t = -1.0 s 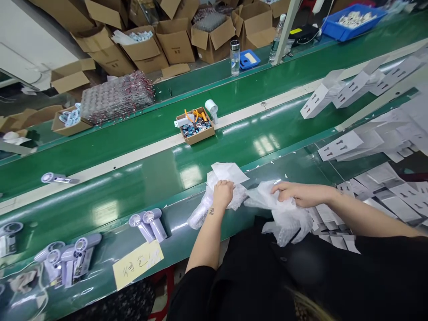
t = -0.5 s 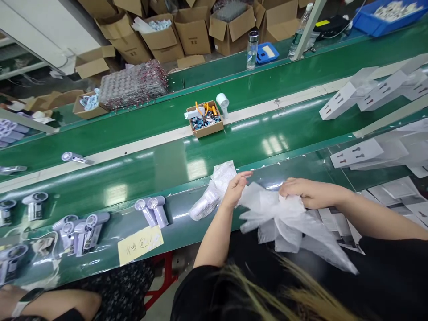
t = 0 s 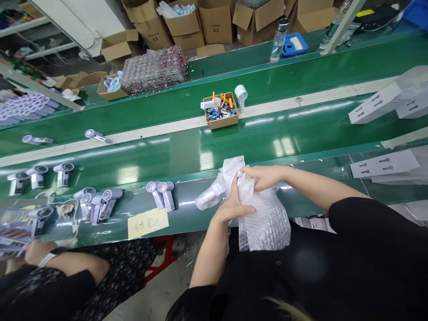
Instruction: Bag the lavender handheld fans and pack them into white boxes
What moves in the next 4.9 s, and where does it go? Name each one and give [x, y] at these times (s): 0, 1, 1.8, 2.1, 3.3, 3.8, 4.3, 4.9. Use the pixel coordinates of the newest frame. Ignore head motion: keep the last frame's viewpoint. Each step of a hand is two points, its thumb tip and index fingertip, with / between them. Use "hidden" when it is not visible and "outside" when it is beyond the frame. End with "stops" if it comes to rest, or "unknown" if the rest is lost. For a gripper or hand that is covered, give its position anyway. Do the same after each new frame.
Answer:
bunch of bubble wrap bags: [261, 214] [237, 184] [244, 180] stops
lavender fan in bubble bag: [211, 195] [208, 187] [216, 187] stops
lavender handheld fan: [167, 194] [167, 194] [167, 194] [227, 195] [259, 217] [263, 213] [269, 212] [264, 226]
bubble wrap bag: hidden hidden hidden hidden [240, 186] [240, 189] [245, 191] [249, 193]
left hand: [250, 201]/[235, 178] [210, 197]/[205, 190] [175, 198]/[171, 206] [222, 206]/[225, 209] [239, 197]/[241, 197] [243, 212]/[248, 213] [258, 210]/[261, 212] [259, 213]/[263, 212]
right hand: [257, 188]/[239, 176] [231, 202]/[225, 184] [241, 193]/[242, 192] [236, 196]/[233, 196] [261, 222]/[251, 194] [258, 210]/[261, 197] [265, 201]/[269, 196] [257, 213]/[262, 207]

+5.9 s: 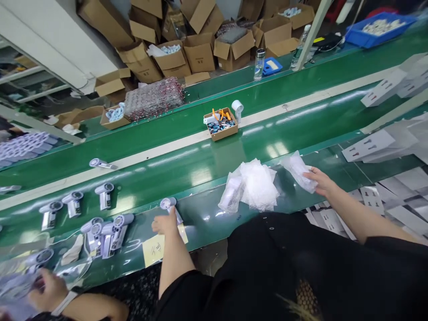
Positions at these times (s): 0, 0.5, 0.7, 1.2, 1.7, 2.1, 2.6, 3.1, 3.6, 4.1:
lavender handheld fan: hidden hidden [287, 181] [296, 197] [296, 202] [285, 206] [292, 210] [313, 217] [317, 192] [301, 173]
bubble wrap bag: hidden hidden hidden [257, 179] [261, 180] [269, 180] [282, 186] [333, 211] [349, 189] [332, 161]
white fan box: [368, 146] [368, 146] [368, 146] [368, 146] [368, 146] [368, 146] [368, 146] [368, 146] [368, 146] [380, 143]
right hand: [302, 175]/[304, 169] [288, 173]/[287, 174] [287, 176]/[285, 176] [301, 192]/[299, 190] [300, 199]/[293, 194] [288, 204]/[285, 199] [293, 199]/[295, 202] [324, 210]/[331, 218] [337, 185]/[328, 187] [380, 148]/[389, 144]

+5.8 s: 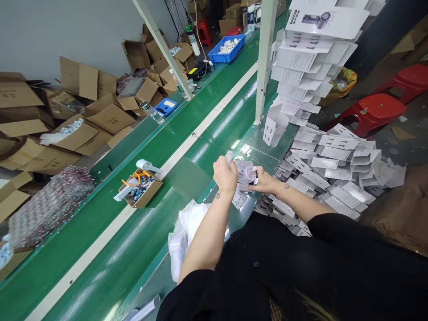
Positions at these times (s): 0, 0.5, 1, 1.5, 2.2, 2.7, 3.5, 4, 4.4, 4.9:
lavender handheld fan: [239, 199] [239, 199] [239, 199] [233, 190] [194, 188] [212, 188] [165, 192] [167, 181] stops
lavender handheld fan: [242, 171] [246, 177] [196, 149] [182, 156] [182, 156] [182, 156] [182, 156] [182, 156] hidden hidden
lavender handheld fan: [142, 311] [142, 311] [142, 311] [142, 311] [142, 311] [142, 311] [170, 261] [184, 236] [225, 224] [242, 248]
bubble wrap bag: [239, 199] [239, 199] [239, 199] [233, 190] [190, 189] [210, 187] [165, 192] [167, 181] stops
bubble wrap bag: [240, 169] [246, 176] [196, 149] [182, 156] [182, 156] [182, 156] [182, 156] [182, 156] hidden hidden
white fan box: [247, 177] [247, 177] [197, 152] [185, 159] stops
white fan box: [274, 128] [274, 128] [258, 141] [243, 155] [216, 185] [214, 188] [165, 193] [166, 183] stops
left hand: [231, 162]/[231, 164] [249, 187]/[253, 180] [205, 157]/[206, 159] [227, 189]/[235, 183] [183, 188]/[180, 192] [218, 190]/[208, 184] unknown

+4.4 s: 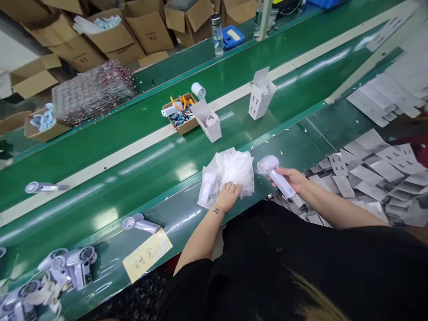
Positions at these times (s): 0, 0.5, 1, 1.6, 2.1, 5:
lavender handheld fan: [276, 176] [280, 202] [262, 198] [281, 210] [317, 209] [264, 145]
bubble wrap bag: hidden [236, 164] [241, 170] [269, 174] [303, 207] [256, 144]
left hand: [237, 193]/[240, 188] [240, 185]/[239, 179] [246, 185]/[250, 182] [267, 196]/[274, 194] [317, 199]/[310, 201] [264, 119]/[257, 119]
right hand: [274, 169]/[271, 171] [279, 196]/[275, 195] [266, 197]/[259, 188] [286, 196]/[284, 190] [338, 210]/[338, 218] [289, 155]/[289, 157]

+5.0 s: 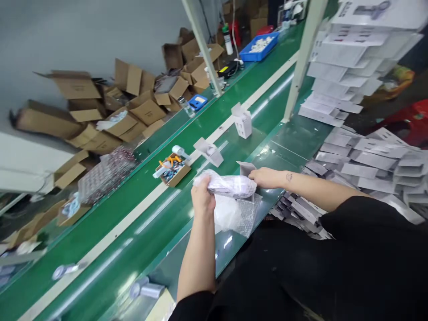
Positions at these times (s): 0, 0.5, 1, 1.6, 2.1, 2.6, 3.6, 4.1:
lavender handheld fan: [229, 185] [242, 189] [239, 186] [203, 170] [210, 156] stops
lavender handheld fan: [147, 289] [147, 289] [147, 289] [147, 289] [147, 289] [162, 261] [275, 222] [275, 223]
bubble wrap bag: [225, 185] [241, 189] [239, 186] [203, 170] [210, 156] stops
bubble wrap bag: [245, 214] [245, 214] [245, 214] [245, 214] [245, 214] [245, 212] [264, 205] [263, 201]
white fan box: [246, 181] [244, 184] [241, 191] [201, 169] [209, 158] stops
white fan box: hidden hidden [246, 171] [239, 173] stops
left hand: [208, 175]/[207, 174] [238, 192]/[236, 189] [227, 187]/[220, 177] [191, 163]/[194, 159] [143, 237]/[143, 237] [167, 260]/[173, 260] [262, 210]/[263, 210] [257, 205]/[260, 208]
right hand: [253, 186]/[255, 187] [250, 188]/[249, 188] [247, 188]/[247, 183] [245, 179]/[245, 179] [243, 185]/[241, 182] [228, 225]/[233, 227] [275, 225]/[269, 215] [269, 227]/[271, 213]

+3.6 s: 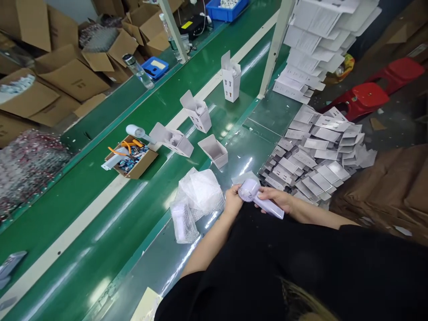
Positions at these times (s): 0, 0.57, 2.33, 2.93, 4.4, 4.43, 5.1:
lavender handheld fan: [259, 197] [259, 198] [211, 147] [191, 152] hidden hidden hidden
bubble wrap bag: [245, 183] [244, 179] [209, 149] [192, 154] hidden hidden hidden
white fan box: [215, 152] [215, 152] [213, 150] [191, 154] hidden hidden hidden
left hand: [246, 188]/[246, 187] [241, 183]/[244, 186] [208, 147]/[205, 148] [196, 161]/[198, 161] [317, 175]/[315, 177] [321, 175]/[319, 176] [333, 179]/[335, 177]
right hand: [261, 199]/[254, 191] [255, 203]/[254, 189] [218, 161]/[211, 144] [229, 153]/[225, 133] [315, 186]/[319, 190] [315, 186]/[319, 190] [311, 185]/[311, 186]

